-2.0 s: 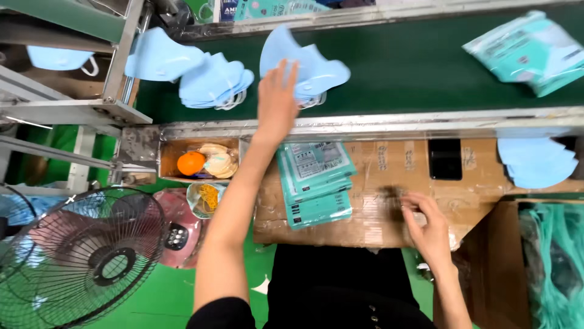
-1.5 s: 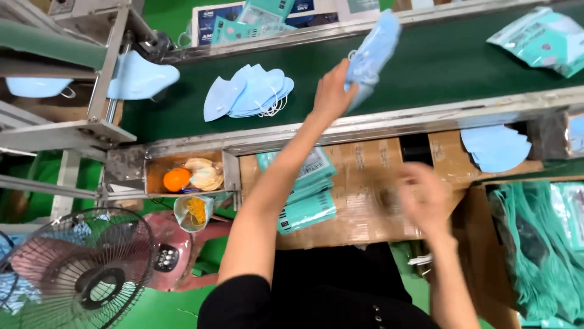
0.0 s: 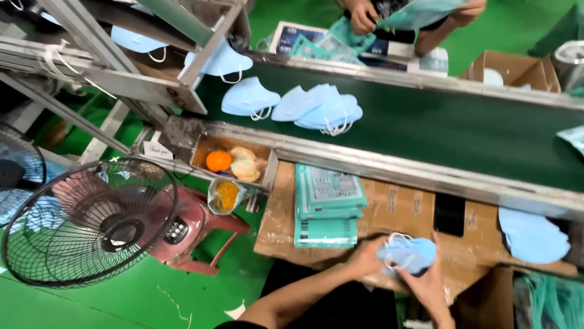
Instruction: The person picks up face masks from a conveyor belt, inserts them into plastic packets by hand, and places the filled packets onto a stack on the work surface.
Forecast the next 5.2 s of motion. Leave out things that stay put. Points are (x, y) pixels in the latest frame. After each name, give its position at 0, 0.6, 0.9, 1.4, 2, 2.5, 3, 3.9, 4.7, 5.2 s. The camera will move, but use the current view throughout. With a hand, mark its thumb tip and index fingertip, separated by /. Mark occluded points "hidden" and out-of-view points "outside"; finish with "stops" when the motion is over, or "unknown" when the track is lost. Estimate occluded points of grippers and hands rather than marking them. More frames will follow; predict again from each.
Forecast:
stack of blue face masks: (408, 254) (408, 258) (405, 257) (432, 257) (369, 203) (361, 199) (366, 228) (363, 192) (351, 237) (351, 253)
teal plastic packet: (330, 187) (330, 187) (330, 187) (330, 187) (316, 185) (320, 180) (356, 190) (355, 182) (357, 230) (361, 246)
left hand: (393, 267)/(393, 239) (396, 271)/(394, 232) (393, 266)/(387, 235) (348, 220)/(350, 215) (341, 201)/(342, 200) (346, 197)/(346, 190) (345, 209)/(347, 205) (361, 227)/(359, 216) (322, 220)/(321, 211) (333, 225)/(330, 217)
right hand: (399, 266)/(438, 235) (400, 266)/(427, 238) (408, 269)/(426, 250) (434, 268)/(449, 264) (386, 201)/(384, 192) (374, 196)/(376, 190) (372, 220)/(380, 216) (371, 221)/(366, 220) (391, 221)/(394, 214) (392, 222)/(394, 217)

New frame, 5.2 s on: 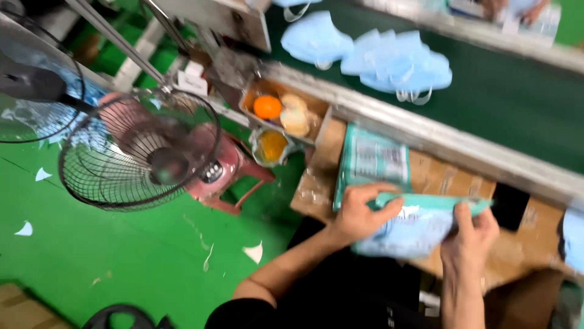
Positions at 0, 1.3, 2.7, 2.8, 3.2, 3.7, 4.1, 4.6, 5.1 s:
teal plastic packet: (415, 223) hidden (579, 129) (579, 129) hidden hidden hidden hidden hidden
stack of blue face masks: (399, 62) (456, 207) (463, 226) (468, 228) (454, 211) (485, 208) (411, 190) (471, 206) (505, 207)
teal plastic packet: (377, 159) (377, 159) (377, 159) (377, 159) (377, 159) (379, 150) (388, 143) (460, 159) (472, 168)
left hand: (400, 200)/(398, 191) (449, 226)/(461, 200) (433, 235)/(436, 208) (440, 238)/(448, 203) (432, 221)/(435, 182) (372, 181)/(376, 176) (385, 179)/(390, 170) (433, 199)/(440, 195) (433, 199)/(423, 184)
right hand: (457, 205)/(460, 200) (448, 228)/(470, 209) (446, 234)/(494, 215) (444, 234)/(491, 216) (438, 224)/(439, 217) (481, 220)/(498, 212) (405, 189)/(409, 181) (438, 196)/(452, 195) (472, 210)/(479, 208)

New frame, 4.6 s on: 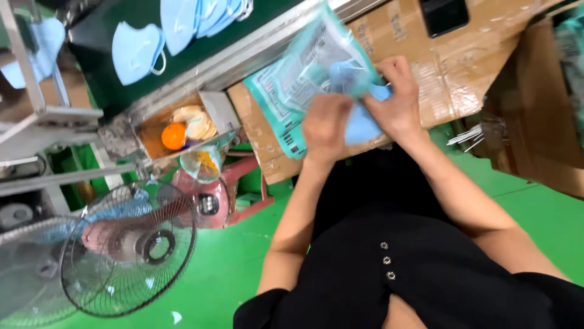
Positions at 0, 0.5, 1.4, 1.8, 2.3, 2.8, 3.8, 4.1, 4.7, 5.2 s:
stack of blue face masks: (360, 102) (371, 80) (386, 111) (387, 131) (373, 134) (403, 58) outside stops
teal plastic packet: (321, 66) (335, 60) (394, 101) (391, 122) (373, 126) (406, 44) outside stops
stack of blue face masks: (137, 52) (137, 52) (137, 52) (137, 52) (137, 52) (137, 52) (137, 52) (137, 52) outside (370, 18)
left hand: (348, 108)/(347, 101) (361, 95)/(347, 86) (355, 98)/(351, 89) (361, 108)/(356, 100) (352, 109)/(352, 106) (264, 119)/(247, 112) (260, 107)/(259, 97) (253, 125)/(251, 113) outside (361, 65)/(376, 50)
right hand: (361, 90)/(371, 78) (397, 77)/(408, 63) (450, 75)/(466, 54) (436, 77)/(439, 76) (385, 102)/(385, 94) (349, 68)/(345, 59) (350, 68)/(339, 66) (372, 71)/(355, 67) (374, 74)/(355, 70) (381, 59)/(377, 13)

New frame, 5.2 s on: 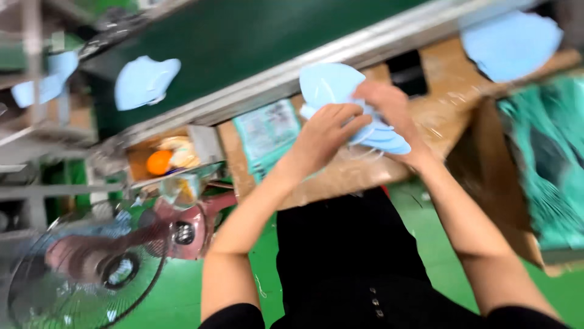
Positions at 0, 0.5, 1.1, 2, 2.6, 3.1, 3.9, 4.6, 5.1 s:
stack of blue face masks: (356, 110) (401, 144) (411, 140) (413, 141) (439, 127) (428, 127) (332, 157) (339, 151) (397, 150)
teal plastic packet: (267, 130) (267, 130) (267, 130) (267, 130) (267, 130) (290, 119) (281, 105) (304, 109) (326, 103)
left hand: (346, 132)/(360, 121) (376, 166)/(358, 116) (386, 157)/(358, 112) (371, 151)/(360, 127) (317, 140)/(315, 127) (298, 152)/(297, 143) (280, 148)/(272, 133) (318, 146)/(312, 132) (350, 153)/(349, 148)
right hand: (364, 130)/(361, 95) (383, 154)/(404, 103) (379, 156)/(403, 101) (391, 158)/(420, 100) (405, 134)/(411, 120) (406, 130)/(413, 118) (321, 140)/(312, 125) (325, 140)/(323, 123) (364, 133)/(369, 118)

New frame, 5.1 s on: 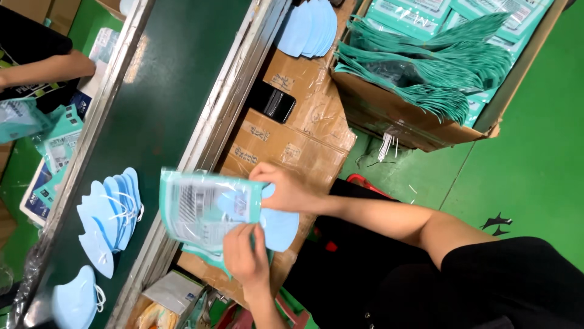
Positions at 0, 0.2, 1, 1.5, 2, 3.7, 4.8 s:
stack of blue face masks: (265, 215) (265, 202) (215, 199) (260, 236) (259, 241) (300, 99) (179, 47)
teal plastic packet: (210, 208) (220, 185) (207, 195) (259, 235) (257, 232) (285, 106) (170, 54)
left hand: (255, 227)/(249, 227) (230, 235)/(206, 229) (316, 215)/(318, 202) (270, 234)/(264, 223) (230, 264)/(226, 254) (210, 116)/(196, 124) (194, 99)/(162, 85)
right hand: (254, 203)/(249, 189) (260, 192)/(256, 174) (266, 190)/(251, 178) (290, 219)/(291, 209) (278, 188)/(270, 181) (431, 53)/(432, 37) (450, 47)/(451, 43)

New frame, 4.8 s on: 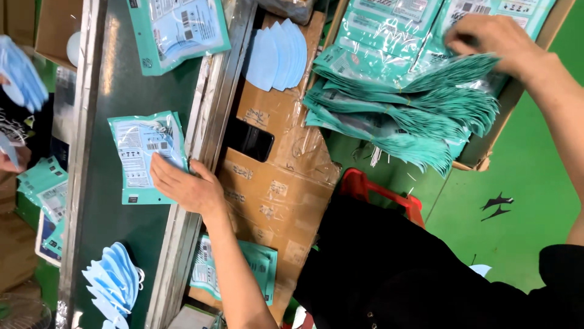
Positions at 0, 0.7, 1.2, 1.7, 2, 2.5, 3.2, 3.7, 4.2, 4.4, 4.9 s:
stack of blue face masks: (153, 155) (120, 188) (92, 274) (92, 274) (92, 274) (92, 274) hidden hidden hidden hidden hidden
teal plastic packet: (149, 157) (113, 200) (87, 288) (87, 288) (87, 288) (87, 288) hidden hidden hidden hidden hidden
stack of blue face masks: (113, 279) (113, 279) (128, 269) (224, 270) (254, 259) (265, 241) (272, 233) (270, 211) (239, 257) (231, 289) (222, 317)
teal plastic packet: (212, 267) (212, 267) (212, 267) (212, 267) (212, 267) (212, 267) (212, 267) (212, 267) (212, 284) (211, 311) (180, 300)
left hand: (189, 158)/(156, 155) (175, 136)/(133, 142) (156, 254)/(115, 268) (240, 267)/(225, 256) (281, 270)/(211, 268) (293, 231)/(252, 221) (294, 226)/(243, 223) (254, 267)/(236, 268) (232, 271)/(226, 270) (224, 299)/(220, 301) outside

